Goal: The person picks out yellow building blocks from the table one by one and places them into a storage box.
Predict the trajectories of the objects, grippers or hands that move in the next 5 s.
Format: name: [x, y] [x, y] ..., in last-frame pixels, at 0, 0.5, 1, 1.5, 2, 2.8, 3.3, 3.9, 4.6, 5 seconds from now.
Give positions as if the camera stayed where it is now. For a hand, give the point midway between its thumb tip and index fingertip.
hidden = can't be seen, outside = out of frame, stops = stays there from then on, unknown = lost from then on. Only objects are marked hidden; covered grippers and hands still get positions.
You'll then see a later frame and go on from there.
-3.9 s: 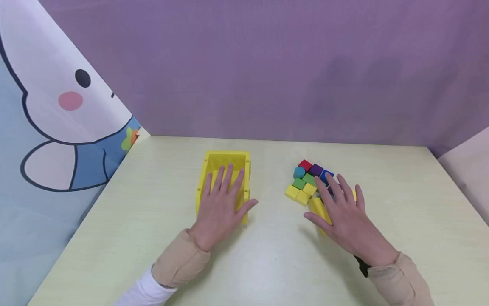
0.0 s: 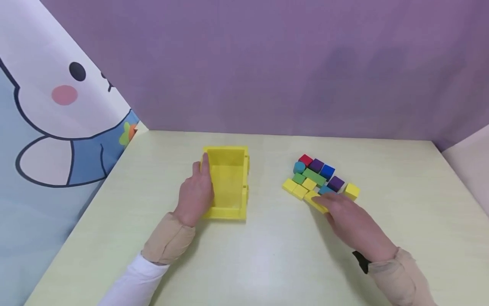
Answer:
long yellow block: [318, 202] [320, 198] [316, 192] [313, 186] [310, 187] [304, 181] [297, 178] [289, 177] [274, 173] [270, 170]
right hand: [318, 211] [322, 207] [321, 202] [317, 195] [314, 193] [308, 187] [300, 184] [291, 184] [276, 180] [271, 179]

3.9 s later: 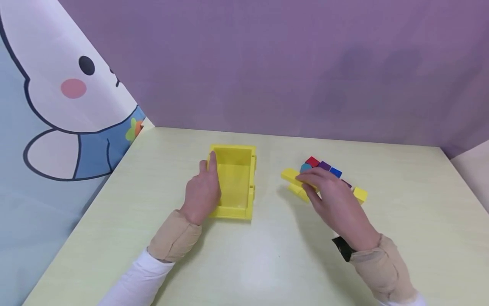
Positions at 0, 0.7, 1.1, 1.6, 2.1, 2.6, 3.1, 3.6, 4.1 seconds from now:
long yellow block: [296, 178] [282, 174] [278, 171] [272, 170] [264, 169] [259, 168] [254, 167] [249, 168] [246, 170]
right hand: [299, 186] [284, 181] [279, 180] [272, 178] [265, 177] [259, 175] [254, 174] [249, 176] [244, 177]

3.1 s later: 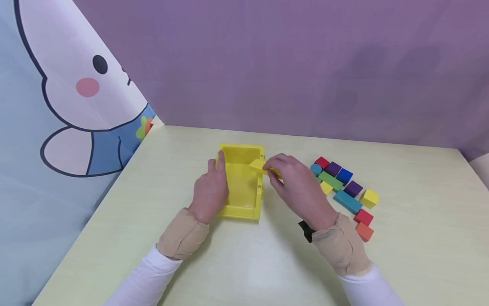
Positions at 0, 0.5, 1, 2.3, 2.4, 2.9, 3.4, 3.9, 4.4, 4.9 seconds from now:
long yellow block: [264, 167] [258, 168] [255, 170] [251, 171] [251, 171] [249, 171] [247, 170] [245, 171] [244, 171] [241, 169]
right hand: [264, 174] [258, 175] [254, 176] [250, 175] [249, 175] [248, 175] [247, 174] [246, 174] [245, 172] [241, 169]

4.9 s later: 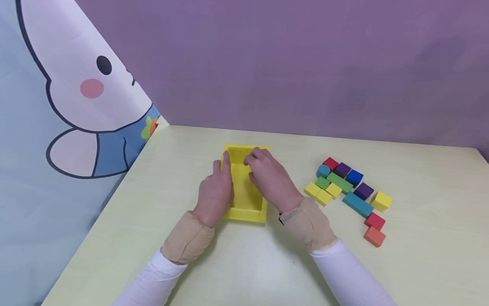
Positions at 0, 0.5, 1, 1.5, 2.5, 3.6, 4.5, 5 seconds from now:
right hand: [247, 170] [244, 170] [244, 169] [239, 174] [240, 175] [253, 162] [269, 167] [280, 175]

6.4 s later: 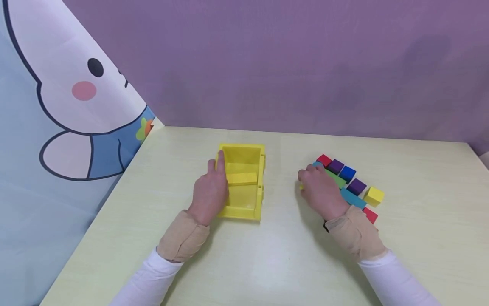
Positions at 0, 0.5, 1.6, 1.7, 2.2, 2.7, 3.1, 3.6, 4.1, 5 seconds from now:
small yellow cube: [301, 185] [301, 186] [299, 180] [299, 179] [296, 175] [291, 171] [284, 166] [269, 158] [264, 156] [252, 153]
right hand: [299, 186] [299, 186] [296, 182] [296, 181] [291, 178] [285, 175] [278, 170] [262, 161] [257, 159] [244, 156]

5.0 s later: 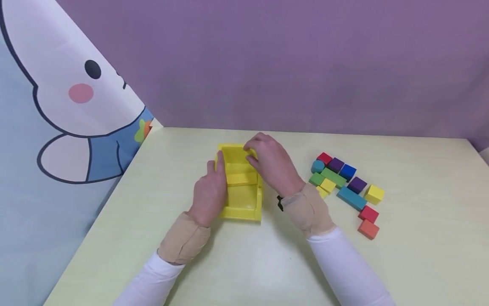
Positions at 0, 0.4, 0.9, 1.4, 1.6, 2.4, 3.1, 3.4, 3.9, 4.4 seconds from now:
small yellow cube: [251, 153] [249, 155] [249, 156] [248, 158] [248, 159] [249, 160] [245, 162] [245, 164] [242, 167] [240, 168]
right hand: [243, 156] [242, 158] [242, 159] [243, 161] [244, 162] [244, 161] [242, 162] [242, 164] stops

